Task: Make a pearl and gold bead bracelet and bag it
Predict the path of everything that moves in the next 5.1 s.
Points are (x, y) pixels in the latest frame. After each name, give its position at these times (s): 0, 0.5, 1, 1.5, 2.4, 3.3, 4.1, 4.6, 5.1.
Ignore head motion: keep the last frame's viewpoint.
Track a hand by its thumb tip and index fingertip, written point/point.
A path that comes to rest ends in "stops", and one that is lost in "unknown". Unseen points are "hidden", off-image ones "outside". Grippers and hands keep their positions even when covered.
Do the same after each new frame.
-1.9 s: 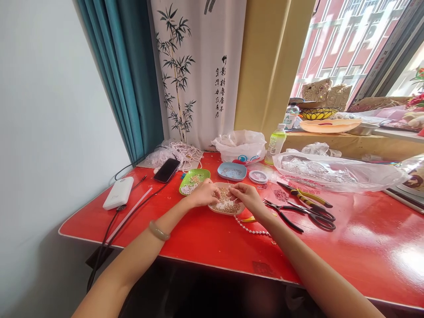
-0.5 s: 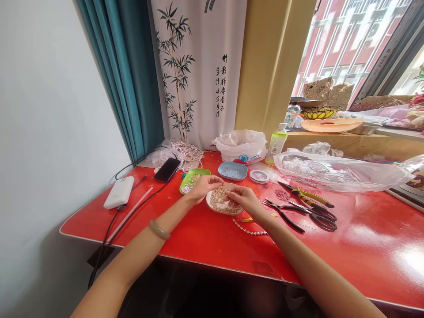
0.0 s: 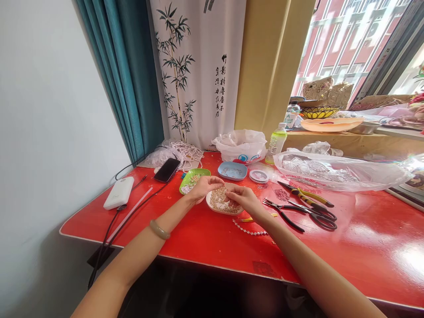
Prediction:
pearl and gold bead strand: (246, 231) (246, 231) (245, 230) (247, 230) (239, 222) (216, 183) (218, 176) stops
left hand: (225, 187)/(224, 185) (225, 187)/(224, 186) (226, 187)/(224, 188) (220, 192)/(220, 191) (234, 196)/(234, 197) (204, 166)/(201, 168) (198, 165)/(196, 166) (197, 164)/(196, 165) (200, 166)/(198, 168)
right hand: (225, 192)/(227, 198) (226, 192)/(226, 198) (227, 193)/(226, 198) (230, 189)/(230, 196) (240, 180)/(239, 184) (229, 193)/(223, 196) (234, 183)/(231, 189) (232, 191)/(228, 197) (235, 192)/(234, 197)

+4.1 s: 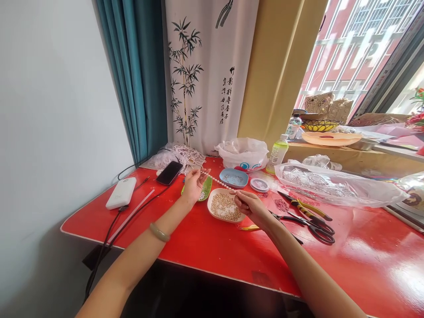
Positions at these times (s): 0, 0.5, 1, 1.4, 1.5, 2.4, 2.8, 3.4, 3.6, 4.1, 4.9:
pearl and gold bead strand: (221, 183) (218, 186) (219, 185) (220, 185) (220, 186) (223, 188) (223, 187) (225, 189) (225, 189) (226, 189) (229, 191)
left hand: (201, 171)/(199, 172) (201, 170)/(200, 171) (203, 172)/(201, 174) (205, 172)/(202, 174) (206, 173)/(203, 175) (209, 177)/(206, 178) (210, 177)/(207, 178) (212, 179)/(209, 179) (212, 180)/(210, 181) (215, 180)/(212, 181) (219, 182)/(214, 183)
right hand: (236, 192)/(232, 197) (234, 199)/(229, 205) (236, 200)/(235, 205) (237, 198)/(238, 206) (238, 200)/(239, 206) (239, 199)/(240, 204) (239, 198)/(238, 204) (240, 197)/(237, 203) (238, 196)/(237, 204) (238, 197)/(237, 204) (240, 199)/(238, 203)

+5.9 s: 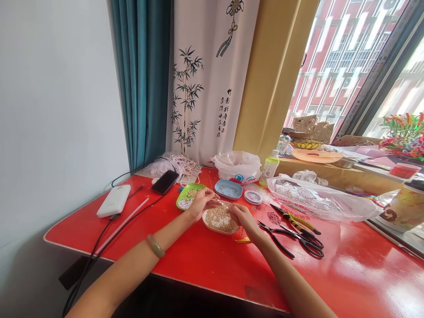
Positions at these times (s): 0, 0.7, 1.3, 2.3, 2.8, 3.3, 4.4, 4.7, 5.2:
left hand: (216, 194)/(213, 195) (218, 195)/(214, 196) (219, 196)/(215, 198) (221, 198)/(218, 199) (221, 198)/(218, 199) (222, 199)/(219, 201) (223, 200)/(220, 202) stops

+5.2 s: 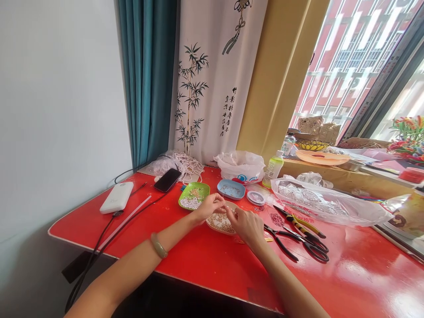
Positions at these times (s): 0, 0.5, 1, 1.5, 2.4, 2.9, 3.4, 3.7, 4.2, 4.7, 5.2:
pearl and gold bead strand: (225, 208) (227, 210) (230, 237) (230, 240) (232, 238) (232, 237) (232, 239) (231, 238) (227, 244) (227, 246) (229, 249)
left hand: (227, 202)/(223, 204) (228, 202)/(224, 204) (227, 201)/(223, 205) (234, 214)/(230, 217) (199, 194)/(197, 195) (201, 198)/(201, 195) (201, 195)/(201, 192) (211, 195)/(210, 193) (221, 200)/(221, 196) (222, 202)/(222, 198) (223, 205)/(223, 204)
right hand: (229, 209)/(237, 219) (233, 210)/(235, 220) (235, 205)/(230, 218) (236, 203)/(230, 204) (239, 200)/(239, 203) (239, 199)/(239, 203) (238, 200)/(238, 204) (236, 202)/(234, 204) (228, 209)/(229, 214) (228, 212)/(228, 215) (231, 216)/(230, 217)

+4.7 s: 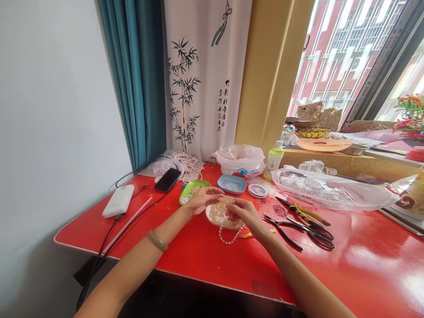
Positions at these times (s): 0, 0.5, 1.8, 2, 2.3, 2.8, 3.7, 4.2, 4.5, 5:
pearl and gold bead strand: (229, 241) (232, 243) (241, 241) (242, 242) (242, 240) (242, 240) (236, 239) (228, 242) (231, 240) (233, 240)
left hand: (222, 197)/(222, 194) (223, 201)/(224, 199) (225, 201)/(225, 199) (225, 202)/(225, 200) (225, 202)/(225, 199) (227, 205)/(227, 201) (225, 198)/(227, 198) (228, 203)/(230, 201) (223, 195)/(224, 196) (216, 211)/(218, 212)

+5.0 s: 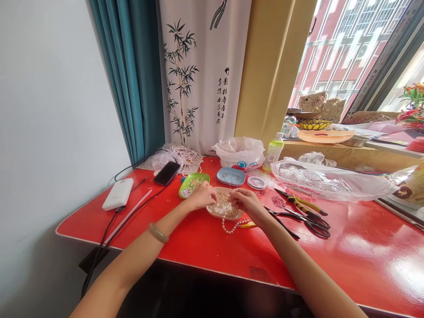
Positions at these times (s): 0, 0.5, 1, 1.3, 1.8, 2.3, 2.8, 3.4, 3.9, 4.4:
left hand: (216, 203)/(217, 204) (217, 205)/(218, 206) (220, 189)/(219, 190) (224, 192)/(222, 188) stops
right hand: (231, 193)/(232, 196) (230, 195)/(232, 198) (231, 194)/(232, 198) (229, 196)/(231, 202) (227, 198)/(228, 203) stops

